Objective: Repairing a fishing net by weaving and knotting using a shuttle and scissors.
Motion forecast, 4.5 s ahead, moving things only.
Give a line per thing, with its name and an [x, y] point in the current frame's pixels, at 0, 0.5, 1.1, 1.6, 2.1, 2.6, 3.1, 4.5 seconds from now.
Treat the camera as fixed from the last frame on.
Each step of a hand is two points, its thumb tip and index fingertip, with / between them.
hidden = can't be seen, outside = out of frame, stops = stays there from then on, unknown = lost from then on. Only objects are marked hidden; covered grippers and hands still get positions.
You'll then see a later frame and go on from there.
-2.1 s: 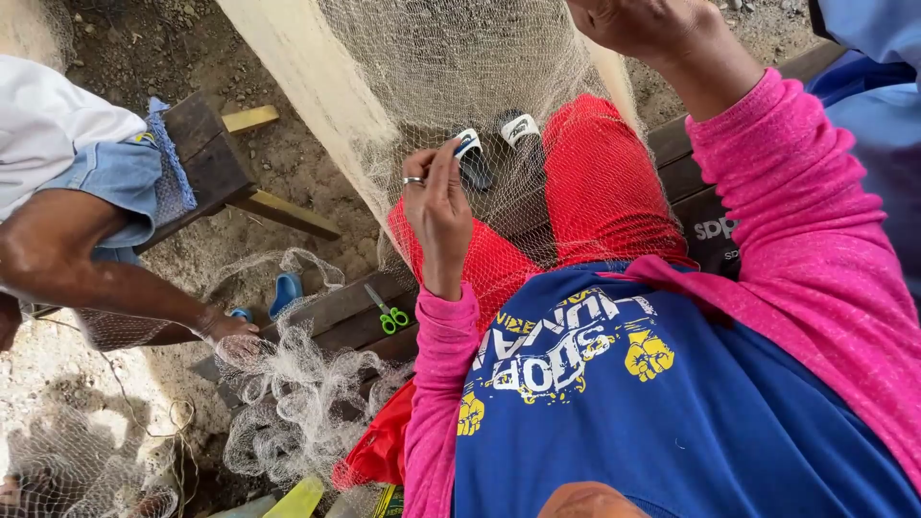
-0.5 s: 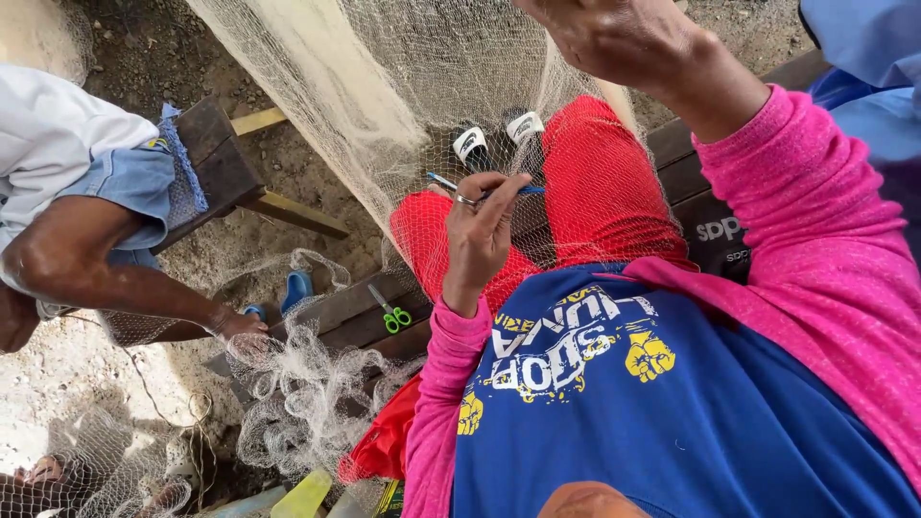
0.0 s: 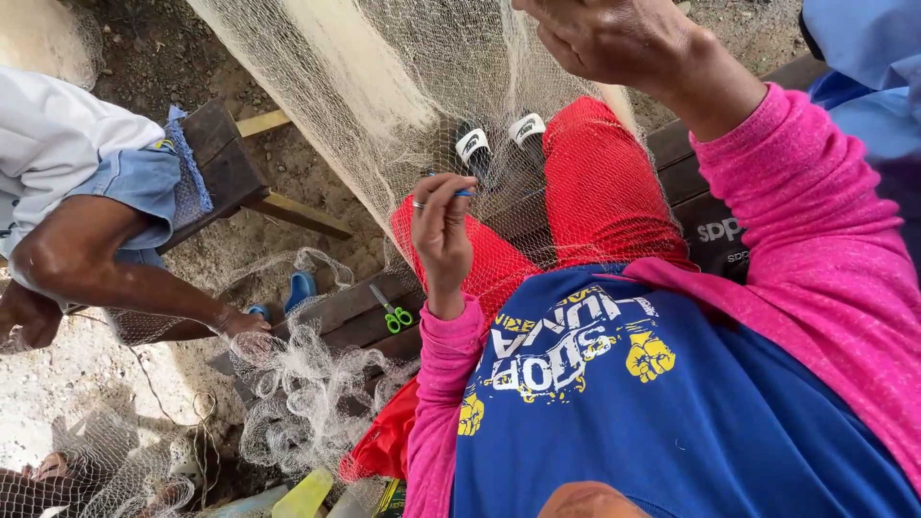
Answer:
blue netting shuttle: [452, 189] [380, 179] [359, 104] [391, 115] [315, 93] [335, 76] [345, 73] [318, 103]
white fishing net: hidden [441, 95] [441, 81] [433, 87] [427, 81] [435, 66] [449, 62] [433, 71]
left hand: [461, 195]/[470, 182] [367, 173]/[355, 155] [307, 75]/[286, 60] [385, 106]/[365, 96] [318, 82]/[298, 76] [333, 69]/[305, 57] [356, 82]/[325, 67] [336, 282]/[339, 284]

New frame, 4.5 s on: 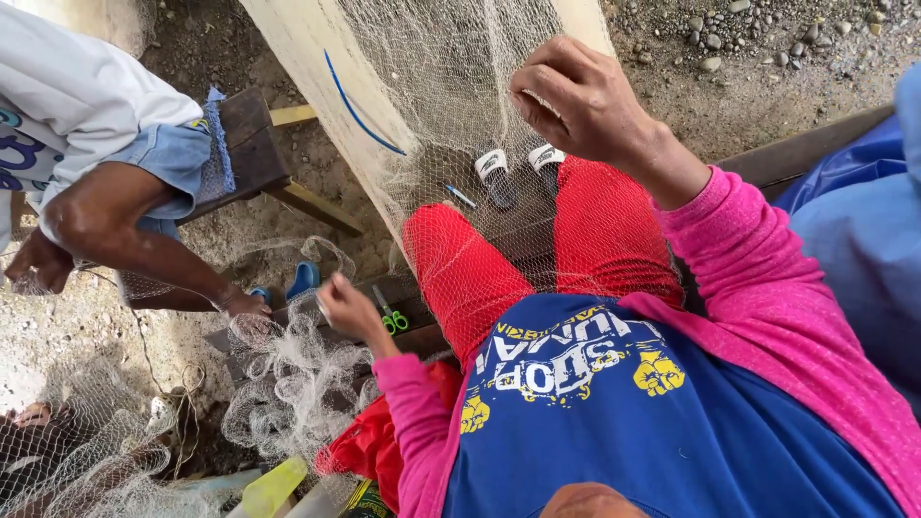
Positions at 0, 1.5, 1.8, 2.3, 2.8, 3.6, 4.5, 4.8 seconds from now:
green-handled scissors: [389, 315] [381, 313] [379, 303] [426, 228] [462, 164] [479, 161] [461, 183] [495, 206]
left hand: [339, 279]/[341, 282] [392, 327]/[380, 318] [395, 303]/[386, 296] [428, 221]/[418, 189] [454, 186]/[447, 143] [460, 180]/[454, 137] [460, 200]/[449, 156] [508, 235]/[513, 190]
right hand: [513, 87]/[521, 91] [507, 86]/[511, 90] [508, 92]/[513, 97] [505, 106]/[510, 108] [506, 111]/[510, 112] [507, 117]/[512, 113] [516, 102]/[519, 105] [521, 100]/[516, 101]

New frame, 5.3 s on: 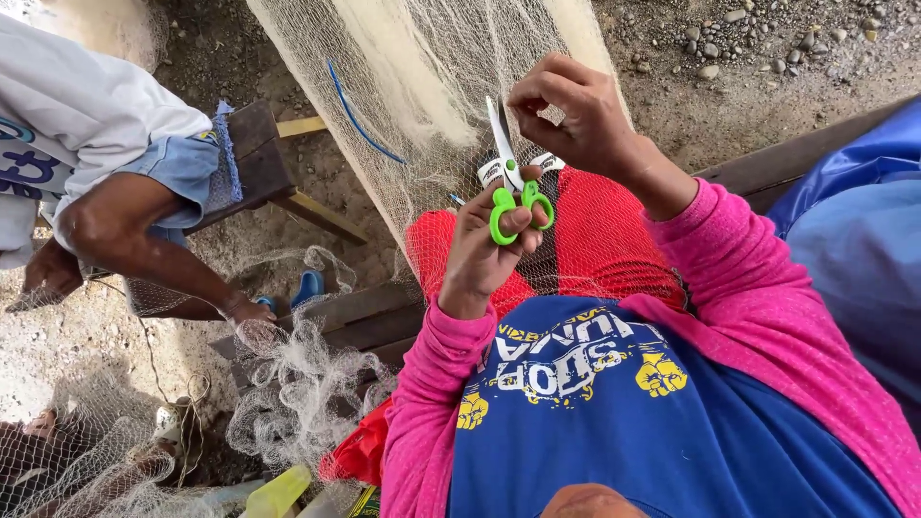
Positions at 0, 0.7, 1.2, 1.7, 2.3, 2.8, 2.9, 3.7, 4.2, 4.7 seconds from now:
green-handled scissors: [512, 176] [507, 170] [498, 170] [473, 199] [433, 146] [417, 140] [418, 142] [416, 144] [407, 159] [389, 315]
white fishing net: [455, 108] [452, 110] [448, 108] [451, 109] [442, 94] [440, 88] [439, 88] [439, 86] [438, 89] [435, 105]
left hand: [529, 216]/[538, 175] [522, 210]/[534, 174] [514, 209]/[523, 179] [489, 220]/[480, 181] [405, 179]/[419, 133] [370, 168]/[393, 150] [373, 169]/[389, 155] [367, 166]/[395, 146] [387, 194]/[398, 151] [394, 326]/[383, 318]
right hand: [516, 104]/[512, 102] [510, 108]/[509, 105] [511, 101]/[508, 103] [516, 94]/[516, 95] [508, 91]/[513, 94] [496, 98]/[503, 100] [495, 99]/[502, 101] [489, 102]/[496, 102] [496, 93]/[501, 97] [493, 87]/[496, 90]

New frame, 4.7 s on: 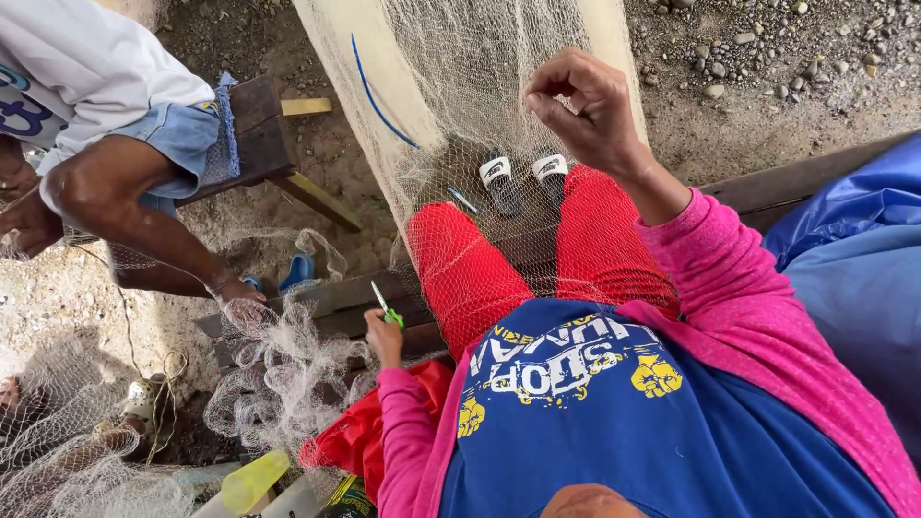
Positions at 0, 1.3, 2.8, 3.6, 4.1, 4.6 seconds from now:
blue netting shuttle: [371, 101] [381, 92] [372, 190] [538, 257] [581, 275] [595, 277]
green-handled scissors: [387, 309] [391, 328] stops
white fishing net: [472, 104] [474, 101] [468, 111] [471, 130] [473, 147] [475, 155]
left hand: [392, 321]/[381, 312] [393, 95]/[370, 86] [366, 198]/[361, 175] [545, 248]/[568, 231] [582, 264]/[614, 248] [592, 271]/[623, 255]
right hand: [533, 90]/[537, 94] [533, 102]/[532, 104] [513, 96]/[516, 104] [518, 107]/[522, 112] [547, 110]/[562, 105] [542, 111]/[556, 112]

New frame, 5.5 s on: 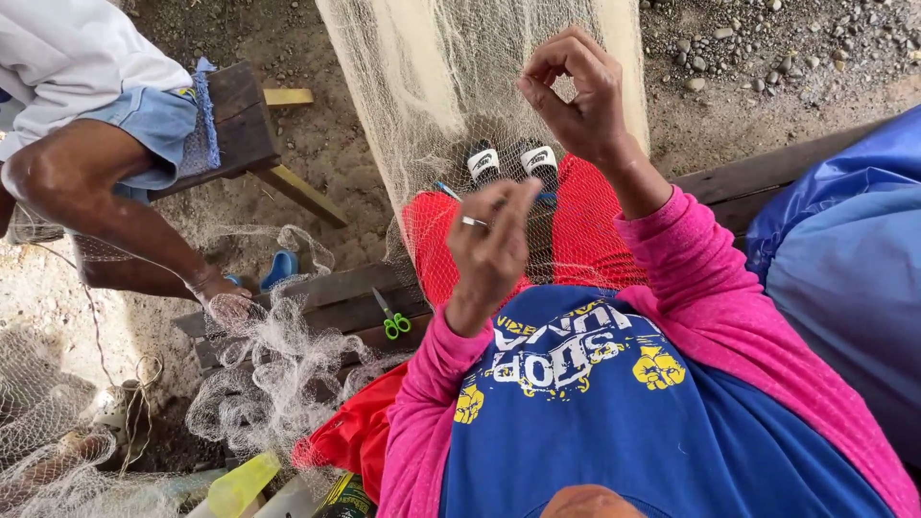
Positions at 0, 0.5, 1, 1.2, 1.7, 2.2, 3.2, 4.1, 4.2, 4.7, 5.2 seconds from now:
blue netting shuttle: [511, 199] [455, 83] [457, 83] [462, 90] [510, 177] [546, 224] [535, 219] [535, 253] [534, 253] [445, 209] [396, 254]
white fishing net: [478, 104] [498, 105] [501, 104] [504, 105] [485, 88] [475, 90] [456, 93] [450, 95] [448, 93] [472, 80] [444, 100]
left hand: [520, 194]/[527, 178] [467, 82]/[478, 62] [470, 82]/[476, 63] [479, 89]/[481, 68] [522, 171]/[526, 161] [560, 218]/[569, 217] [545, 214]/[553, 210] [543, 255]/[552, 248] [538, 260]/[549, 250] [442, 207]/[452, 201] [393, 242]/[396, 241]
right hand: [525, 73]/[535, 77] [525, 81]/[531, 82] [529, 84]/[536, 84] [526, 85]/[534, 84] [533, 69]/[540, 71] [511, 70]/[521, 71] [476, 60]/[498, 61] [474, 72]/[470, 74] [478, 69]/[477, 72] [518, 53]/[520, 52] [460, 103]/[448, 90]

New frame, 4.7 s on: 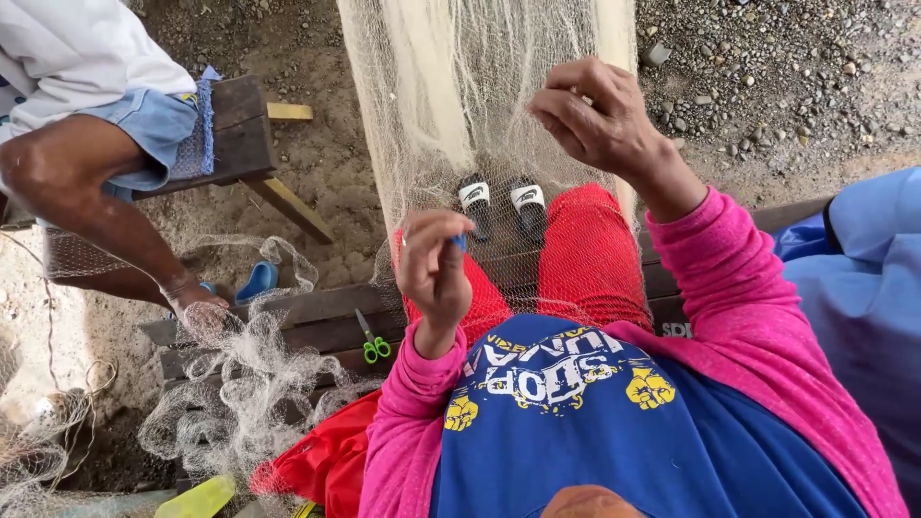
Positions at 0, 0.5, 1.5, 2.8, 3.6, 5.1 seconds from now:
blue netting shuttle: [455, 239] [406, 279] [450, 265] [493, 188] [538, 193] [535, 69]
white fishing net: [489, 122] [458, 136] [479, 154] [517, 128] [529, 121] [563, 133]
left hand: [452, 237]/[462, 232] [403, 266]/[407, 266] [446, 263]/[454, 254] [494, 194]/[496, 183] [545, 198]/[547, 185] [539, 73]/[548, 56]
right hand: [534, 104]/[537, 103] [473, 141]/[463, 128] [500, 122]/[499, 121] [628, 45]/[675, 60] [625, 42]/[640, 65] [597, 63]/[651, 67]

